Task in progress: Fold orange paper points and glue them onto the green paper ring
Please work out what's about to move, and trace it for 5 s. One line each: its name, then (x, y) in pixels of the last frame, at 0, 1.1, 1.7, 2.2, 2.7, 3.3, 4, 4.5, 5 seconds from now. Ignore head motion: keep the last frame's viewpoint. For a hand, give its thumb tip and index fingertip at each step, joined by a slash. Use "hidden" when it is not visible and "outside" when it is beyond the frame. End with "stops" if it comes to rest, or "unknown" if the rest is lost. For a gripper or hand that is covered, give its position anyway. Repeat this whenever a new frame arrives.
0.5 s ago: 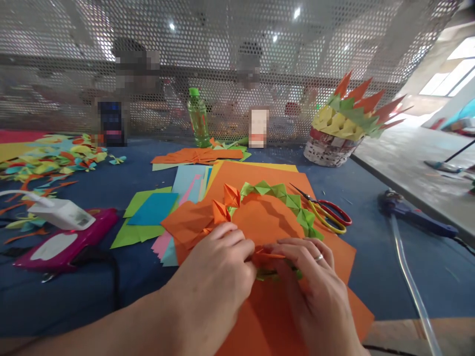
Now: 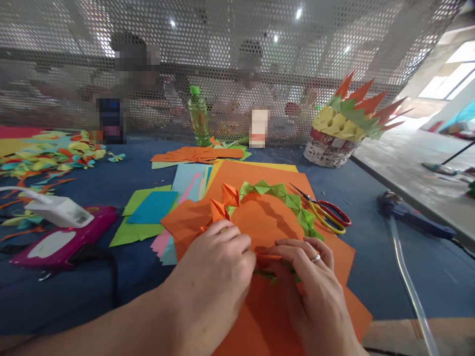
folded orange paper point: (267, 257) (266, 256) (269, 258) (266, 260) (265, 263) (266, 263) (263, 268) (261, 265) (263, 261)
left hand: (249, 266)/(247, 278) (242, 257)/(265, 244) (241, 259)/(258, 266) (241, 262)/(255, 273) (243, 264)/(257, 273) (257, 264)/(265, 276) (258, 271)/(258, 280) (251, 267)/(258, 272) (246, 262)/(258, 267)
right hand: (284, 264)/(270, 258) (283, 263)/(273, 265) (282, 265)/(274, 266) (275, 269)/(278, 251) (280, 267)/(278, 272) (278, 268)/(276, 272) (282, 278)/(273, 263) (263, 271)/(259, 269) (261, 272)/(260, 270)

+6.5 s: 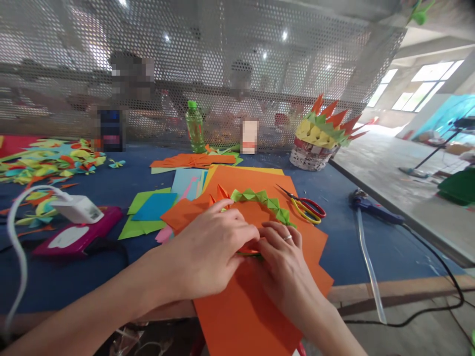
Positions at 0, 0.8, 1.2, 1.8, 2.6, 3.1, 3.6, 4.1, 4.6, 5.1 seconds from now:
green paper ring with orange points: (254, 222) (251, 225) (250, 225) (253, 232) (253, 219) (254, 208) (259, 207) (255, 202) (249, 183) (250, 181)
folded orange paper point: (249, 250) (220, 242) (220, 240) (222, 237) (220, 216) (223, 202) (228, 203) hidden hidden hidden
left hand: (241, 252)/(255, 251) (193, 263)/(189, 269) (204, 261)/(202, 236) (217, 248)/(219, 221) (223, 201)/(218, 193) (229, 183)/(226, 183) (232, 207)/(234, 198) (232, 219)/(235, 227) (243, 201)/(246, 207) (251, 205)/(243, 208)
right hand: (254, 252)/(247, 250) (299, 251)/(291, 253) (294, 241)/(290, 227) (287, 228)/(285, 215) (291, 259)/(288, 234) (282, 250)/(278, 227) (285, 249)/(282, 227) (281, 240)/(266, 225) (276, 248)/(273, 223) (281, 237)/(275, 217)

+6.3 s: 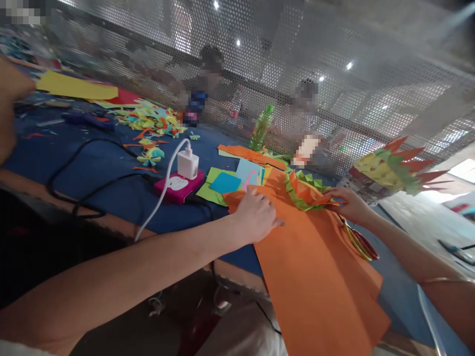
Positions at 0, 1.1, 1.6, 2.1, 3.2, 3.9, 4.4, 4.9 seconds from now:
small orange paper sheet: (239, 203) (241, 209) (251, 221) (262, 222) (338, 270) (334, 263) (322, 266) (318, 259)
stack of orange paper squares: (232, 203) (235, 206) (246, 226) (255, 228) (260, 220) stops
left hand: (283, 223)/(265, 213) (280, 217)/(268, 219) (258, 203)/(252, 204) (246, 202)/(255, 202) (320, 255)/(317, 250) (345, 286)/(339, 251) (319, 271)/(320, 279) (301, 250)/(303, 258)
right hand: (321, 201)/(319, 194) (310, 195)/(309, 188) (351, 285)/(342, 257) (356, 316)/(350, 287) (369, 281)/(367, 265) (352, 286)/(335, 270) (341, 290)/(337, 284) (333, 266)/(334, 261)

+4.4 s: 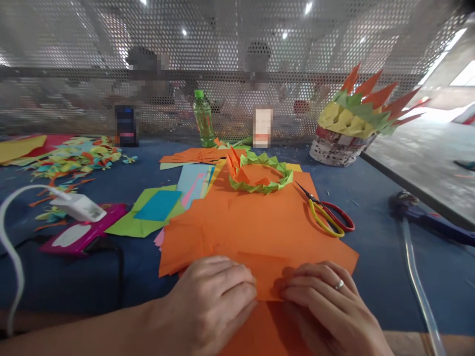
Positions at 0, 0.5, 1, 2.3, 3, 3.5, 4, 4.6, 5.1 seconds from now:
small orange paper sheet: (266, 278) (264, 267) (260, 263) (264, 268) (266, 263) (266, 260) (267, 264) stops
left hand: (250, 294)/(258, 300) (244, 262)/(242, 274) (242, 260)/(242, 270) (263, 301)/(266, 290) (264, 293)/(266, 278) (263, 297)/(263, 287) (260, 292)/(259, 282) (247, 298)/(242, 284) (245, 299)/(241, 282)
right hand: (294, 300)/(285, 296) (283, 270)/(287, 262) (280, 266)/(287, 246) (281, 265)/(286, 245) (280, 264)/(287, 243) (269, 269)/(288, 236) (288, 269)/(289, 235) (284, 269)/(290, 236) (287, 273)/(298, 238)

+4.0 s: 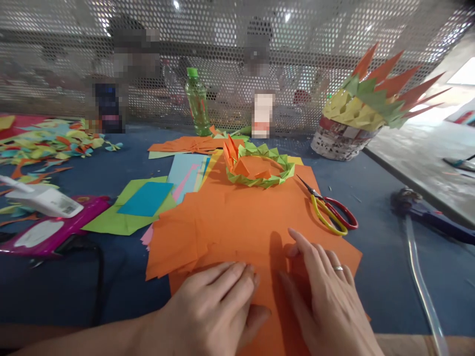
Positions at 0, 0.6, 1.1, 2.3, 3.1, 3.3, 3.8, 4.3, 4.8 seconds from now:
small orange paper sheet: (267, 265) (263, 264) (264, 267) (252, 269) (260, 280) (259, 275) (260, 264) (256, 263) (254, 261)
left hand: (261, 298)/(258, 284) (247, 308)/(240, 288) (245, 310)/(239, 287) (230, 290)/(226, 292) (223, 328)/(256, 309) (247, 351)/(271, 308) (245, 338)/(252, 299) (239, 335)/(246, 299) (239, 339)/(247, 298)
right hand: (289, 270)/(292, 234) (285, 270)/(292, 234) (289, 274)/(301, 237) (267, 270)/(267, 256) (283, 282)/(268, 283) (296, 287)/(274, 284) (273, 305)/(266, 303) (265, 290)/(274, 295) (266, 282)/(279, 296)

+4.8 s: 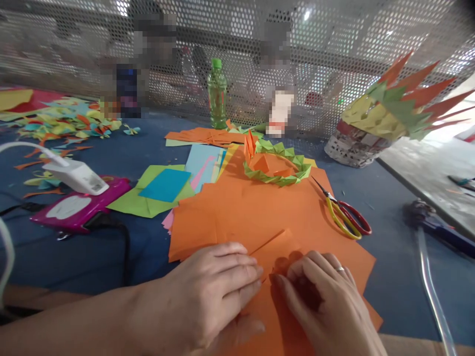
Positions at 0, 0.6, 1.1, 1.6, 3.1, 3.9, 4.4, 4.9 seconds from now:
small orange paper sheet: (272, 254) (275, 253) (275, 251) (276, 252) (277, 252) (293, 267) (284, 286) (293, 287)
left hand: (267, 323)/(268, 288) (270, 321)/(269, 284) (272, 324)/(277, 284) (269, 320)/(277, 284) (271, 318)/(270, 289) (270, 313)/(279, 287) (274, 299)/(276, 305) (279, 307)/(295, 297)
right hand: (282, 275)/(294, 290) (282, 274)/(292, 289) (283, 275)/(291, 287) (285, 274)/(291, 289) (302, 282)/(291, 275) (327, 280)/(315, 282) (322, 321)/(290, 304) (323, 312)/(301, 308)

